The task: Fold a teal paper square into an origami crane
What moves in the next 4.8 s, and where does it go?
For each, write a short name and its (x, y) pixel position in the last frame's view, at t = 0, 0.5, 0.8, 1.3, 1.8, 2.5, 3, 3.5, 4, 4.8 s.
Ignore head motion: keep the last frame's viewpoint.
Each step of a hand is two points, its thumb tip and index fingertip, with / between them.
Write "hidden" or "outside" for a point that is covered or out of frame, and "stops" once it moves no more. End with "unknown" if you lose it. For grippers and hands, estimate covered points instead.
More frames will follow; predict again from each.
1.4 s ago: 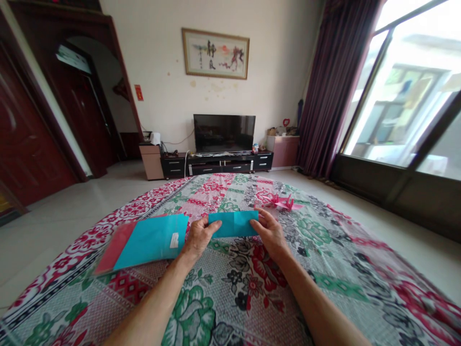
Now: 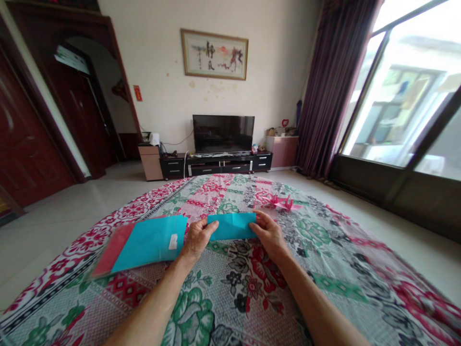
teal origami paper square: (232, 226) (231, 233) (233, 233) (232, 235) (233, 232) (228, 234) (224, 235) (231, 233) stops
left hand: (218, 223)/(215, 231) (215, 228)/(214, 219) (217, 231)/(219, 223) (219, 231)/(221, 233) (229, 236)/(224, 234) (222, 242)/(223, 228) (206, 244)/(213, 229) (228, 238)/(230, 230) (223, 241)/(227, 230) (219, 242)/(224, 221)
right hand: (250, 224)/(251, 212) (250, 230)/(247, 215) (250, 231)/(247, 216) (245, 233)/(239, 234) (237, 236)/(240, 233) (235, 237)/(237, 229) (235, 237)/(237, 230) (233, 238)/(237, 229) (252, 238)/(251, 226) (247, 235)/(250, 228)

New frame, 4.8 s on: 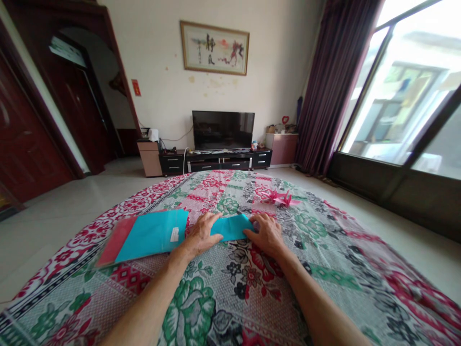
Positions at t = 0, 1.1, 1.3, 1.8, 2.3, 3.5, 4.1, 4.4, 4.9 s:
teal origami paper square: (232, 228) (229, 209) (232, 211) (239, 214) (242, 210) (233, 207) (233, 201) stops
left hand: (220, 235)/(224, 215) (218, 214)/(216, 203) (223, 217)/(221, 204) (226, 221)/(225, 205) (221, 219)/(217, 200) (217, 216)/(217, 210) (217, 211)/(215, 209) stops
right hand: (246, 228)/(249, 222) (257, 206)/(242, 207) (244, 212)/(234, 205) (247, 214)/(244, 208) (250, 214)/(248, 207) (253, 216)/(255, 209) stops

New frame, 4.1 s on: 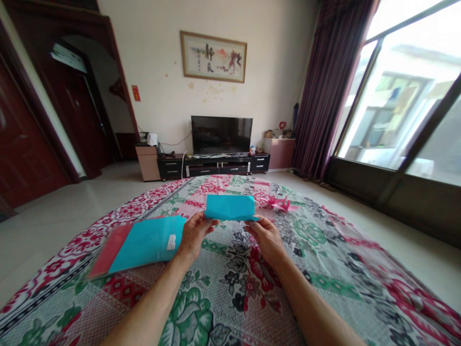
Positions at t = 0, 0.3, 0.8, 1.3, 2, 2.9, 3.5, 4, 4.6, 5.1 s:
teal origami paper square: (230, 208) (230, 209) (231, 208) (232, 207) (234, 222) stops
left hand: (214, 218)/(213, 215) (214, 218)/(213, 217) (215, 218)/(214, 217) (214, 217)/(214, 215) (217, 222)/(221, 211) (227, 227)/(230, 222) (228, 228)/(229, 229) stops
right hand: (250, 221)/(251, 218) (250, 221)/(251, 217) (251, 220)/(253, 216) (250, 221)/(252, 217) (249, 222)/(248, 218) (242, 227)/(242, 223) (240, 223)/(242, 225) (238, 224)/(236, 222) (238, 224)/(237, 224) (238, 225)/(238, 225)

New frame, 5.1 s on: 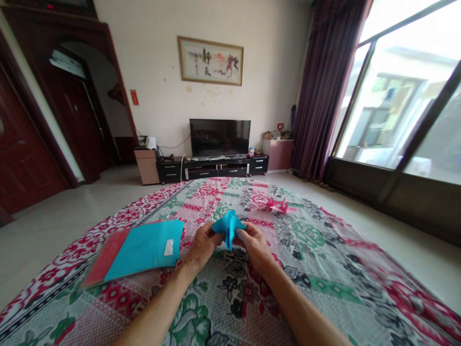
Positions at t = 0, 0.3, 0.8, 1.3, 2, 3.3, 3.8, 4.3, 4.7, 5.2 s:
right hand: (235, 229)/(236, 229) (235, 232)/(236, 230) (236, 226)/(240, 219) (233, 229)/(234, 225) (235, 227)/(239, 227) (232, 233)/(233, 233) (239, 236)/(234, 236) (238, 232)/(240, 213) (238, 233)/(233, 231) (238, 233)/(234, 233)

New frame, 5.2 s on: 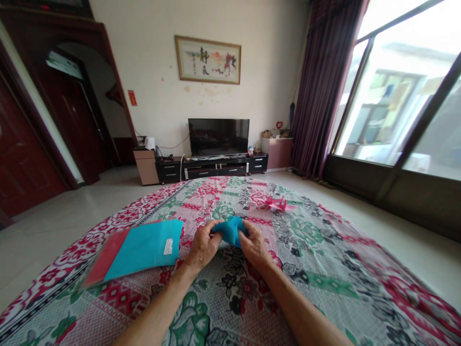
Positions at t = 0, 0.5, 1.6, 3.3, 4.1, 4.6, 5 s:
teal origami paper square: (230, 231) (230, 233) (228, 230) (225, 218) (227, 220) (222, 215) (222, 214)
right hand: (237, 231)/(232, 231) (234, 232)/(229, 234) (230, 231)/(230, 228) (236, 228)/(240, 212) (243, 218)/(240, 216) (228, 228)/(224, 232) (229, 228)/(223, 228)

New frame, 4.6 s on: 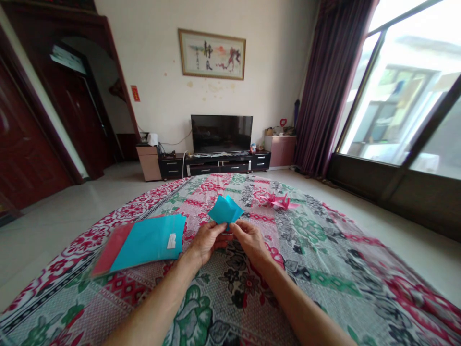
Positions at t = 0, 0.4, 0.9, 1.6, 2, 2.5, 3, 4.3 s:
teal origami paper square: (225, 211) (225, 211) (231, 212) (229, 214) (225, 211) (231, 218) (238, 223) (226, 220)
left hand: (228, 225)/(229, 225) (227, 223)/(229, 225) (232, 227)/(236, 226) (230, 227)/(231, 229) (228, 225)/(230, 228) (231, 233)/(235, 231) (230, 222)/(234, 229) (217, 219)/(219, 221)
right hand: (231, 225)/(227, 228) (232, 224)/(226, 225) (231, 225)/(229, 232) (245, 216)/(238, 214) (236, 221)/(237, 216) (238, 222)/(237, 220) (240, 224)/(238, 222) (244, 228)/(233, 224)

